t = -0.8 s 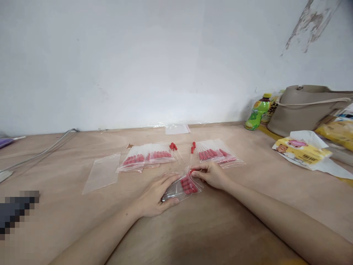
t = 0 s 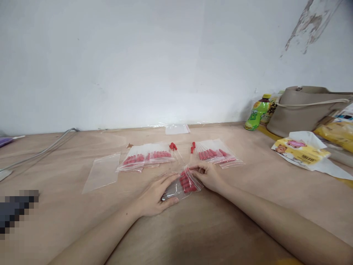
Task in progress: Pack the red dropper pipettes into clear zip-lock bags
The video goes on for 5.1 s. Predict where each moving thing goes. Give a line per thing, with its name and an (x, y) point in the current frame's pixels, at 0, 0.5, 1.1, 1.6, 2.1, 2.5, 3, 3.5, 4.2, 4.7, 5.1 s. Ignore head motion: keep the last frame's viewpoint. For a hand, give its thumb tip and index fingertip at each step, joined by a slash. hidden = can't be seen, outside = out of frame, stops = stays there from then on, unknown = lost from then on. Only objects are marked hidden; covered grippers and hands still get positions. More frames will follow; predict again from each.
clear zip-lock bag of red droppers: (181, 185) (181, 186) (182, 185) (182, 185) (182, 185) (184, 184) (190, 171) (206, 149) (198, 152) stops
clear zip-lock bag: (102, 172) (102, 172) (102, 172) (102, 172) (102, 172) (102, 172) (102, 172) (102, 172) (102, 173) (101, 163) (100, 155)
red dropper pipette: (192, 152) (192, 152) (192, 152) (192, 152) (192, 152) (192, 152) (192, 152) (192, 152) (192, 152) (192, 152) (180, 150)
left hand: (177, 199)/(181, 176) (177, 199)/(181, 176) (178, 200)/(182, 177) (177, 200)/(182, 177) (178, 200)/(182, 178) (178, 200)/(186, 185) (175, 189)/(176, 166) (174, 189)/(176, 168) (119, 157)/(109, 150) unknown
right hand: (191, 171)/(189, 171) (196, 173)/(189, 171) (191, 173)/(189, 178) (191, 176)/(190, 177) (191, 175)/(190, 180) (193, 170)/(197, 167) (201, 160)/(200, 161) (208, 151)/(211, 151) (211, 154)/(214, 156) (190, 152)/(190, 154) (182, 152)/(185, 153)

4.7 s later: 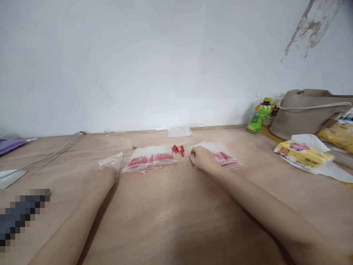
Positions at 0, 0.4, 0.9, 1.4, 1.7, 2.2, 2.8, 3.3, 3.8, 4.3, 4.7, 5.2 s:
clear zip-lock bag: (108, 164) (107, 157) (178, 193) (177, 191) (177, 191) (177, 191) (177, 190) (176, 190) (181, 191) stops
red dropper pipette: (184, 153) (183, 153) (205, 145) (206, 164) (201, 170) (194, 189) (191, 185) (187, 190) (185, 192) (184, 197) (183, 193) (182, 195)
right hand: (192, 155)/(192, 156) (185, 154)/(187, 155) (202, 154)/(208, 143) (200, 170)/(210, 152) (199, 170)/(205, 160) (200, 188)/(203, 183) (195, 188)/(196, 185) (195, 186)/(192, 188) (195, 188)/(193, 186) (195, 187)/(195, 190) (192, 186)/(198, 187) (194, 180)/(196, 178)

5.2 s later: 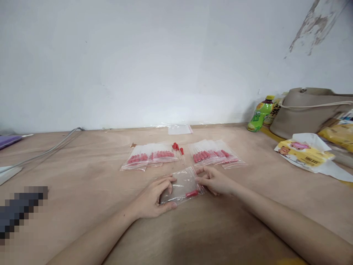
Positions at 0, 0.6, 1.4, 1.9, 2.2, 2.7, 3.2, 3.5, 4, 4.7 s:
red dropper pipette: (183, 155) (184, 154) (211, 165) (196, 179) (187, 183) (182, 188) stops
red dropper pipette: (179, 150) (179, 150) (179, 150) (179, 150) (179, 150) (179, 150) (181, 151) (193, 148) (207, 161) (186, 180)
left hand: (176, 206)/(171, 197) (174, 202)/(181, 185) (173, 196)/(180, 181) (174, 196)/(180, 179) (173, 196)/(180, 179) (175, 196)/(181, 181) (175, 196)/(181, 183) unknown
right hand: (194, 178)/(196, 176) (176, 151)/(183, 149) (208, 161)/(213, 151) (205, 178)/(198, 177) (197, 182)/(194, 181) (197, 171)/(195, 171) (181, 151)/(181, 145) (192, 149)/(191, 140) (207, 159)/(212, 153) (197, 178)/(192, 178)

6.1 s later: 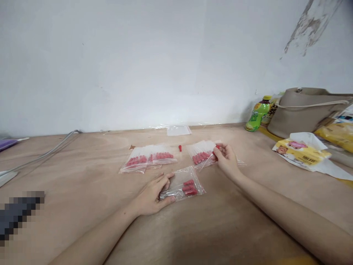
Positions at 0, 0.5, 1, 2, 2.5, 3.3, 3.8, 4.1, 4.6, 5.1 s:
clear zip-lock bag: (182, 184) (182, 184) (180, 184) (181, 186) (181, 185) (181, 184) (181, 184) (181, 185) (197, 164) (196, 153)
red dropper pipette: (213, 153) (193, 175) (180, 181) (179, 182) (179, 182) hidden hidden hidden hidden hidden
red dropper pipette: (180, 153) (180, 153) (180, 153) (196, 142) (194, 168) (184, 173) (181, 176) hidden hidden hidden
left hand: (174, 198)/(167, 194) (173, 198)/(176, 175) (174, 198)/(177, 175) (175, 201)/(179, 180) (175, 200)/(178, 176) (173, 198)/(178, 175) stops
right hand: (214, 147)/(216, 145) (198, 174)/(200, 172) (191, 176)/(189, 178) (196, 140)/(197, 132) (202, 161)/(202, 159) (190, 168)/(192, 169) (192, 174)/(187, 175) (193, 169)/(191, 168) (201, 155)/(204, 155) (206, 155)/(211, 159)

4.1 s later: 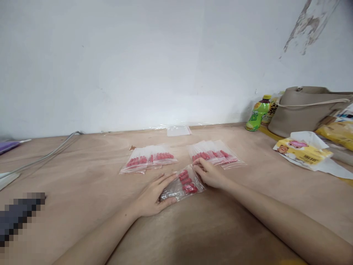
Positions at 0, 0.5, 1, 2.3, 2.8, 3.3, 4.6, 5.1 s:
clear zip-lock bag: (181, 185) (197, 165) (196, 154) (178, 156) stops
pile of filled zip-lock bags: (148, 158) (148, 158) (148, 158) (119, 163) (117, 163) (111, 163) stops
pile of filled zip-lock bags: (217, 154) (217, 154) (213, 152) (152, 155) (147, 156) (140, 157) stops
left hand: (175, 199)/(179, 175) (174, 195)/(177, 174) (173, 193)/(177, 174) (167, 170)/(169, 158) (177, 163)/(179, 159) (174, 176)/(175, 165) (174, 166)/(176, 165) (189, 163)/(187, 167)
right hand: (194, 169)/(191, 168) (201, 155)/(204, 155) (206, 156)/(211, 159) (182, 153)/(181, 150) (191, 160)/(183, 157) (194, 169)/(191, 165) (194, 163)/(193, 165) (192, 164)/(192, 166)

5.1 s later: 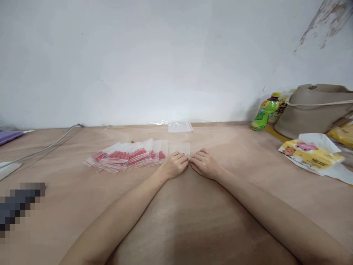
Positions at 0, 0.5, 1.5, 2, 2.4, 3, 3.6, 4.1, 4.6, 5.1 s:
clear zip-lock bag of red droppers: (159, 150) (159, 150) (161, 151) (178, 152) (180, 151) (179, 151) (181, 152) (192, 150) (215, 149) (215, 149)
clear zip-lock bag: (179, 152) (183, 152) (216, 149) (218, 149) (218, 149) (218, 149) (218, 149) (218, 149) hidden hidden
clear zip-lock bag of red droppers: hidden hidden hidden (154, 151) (154, 151) (154, 151) (154, 151) (154, 150) (157, 152) (176, 152)
left hand: (188, 161)/(187, 164) (177, 163)/(178, 164) (164, 160)/(166, 161) (179, 163)/(179, 161) (174, 161)/(174, 161) (187, 159)/(186, 162) (170, 161)/(171, 162) (164, 163)/(167, 158) (162, 160)/(165, 161) (181, 163)/(181, 159)
right hand: (191, 162)/(191, 163) (198, 160)/(197, 162) (218, 159)/(211, 151) (189, 159)/(190, 161) (193, 158)/(194, 161) (192, 159)/(193, 161) (196, 158)/(196, 160) (211, 149)/(206, 151) (224, 159)/(225, 155) (190, 158)/(190, 160)

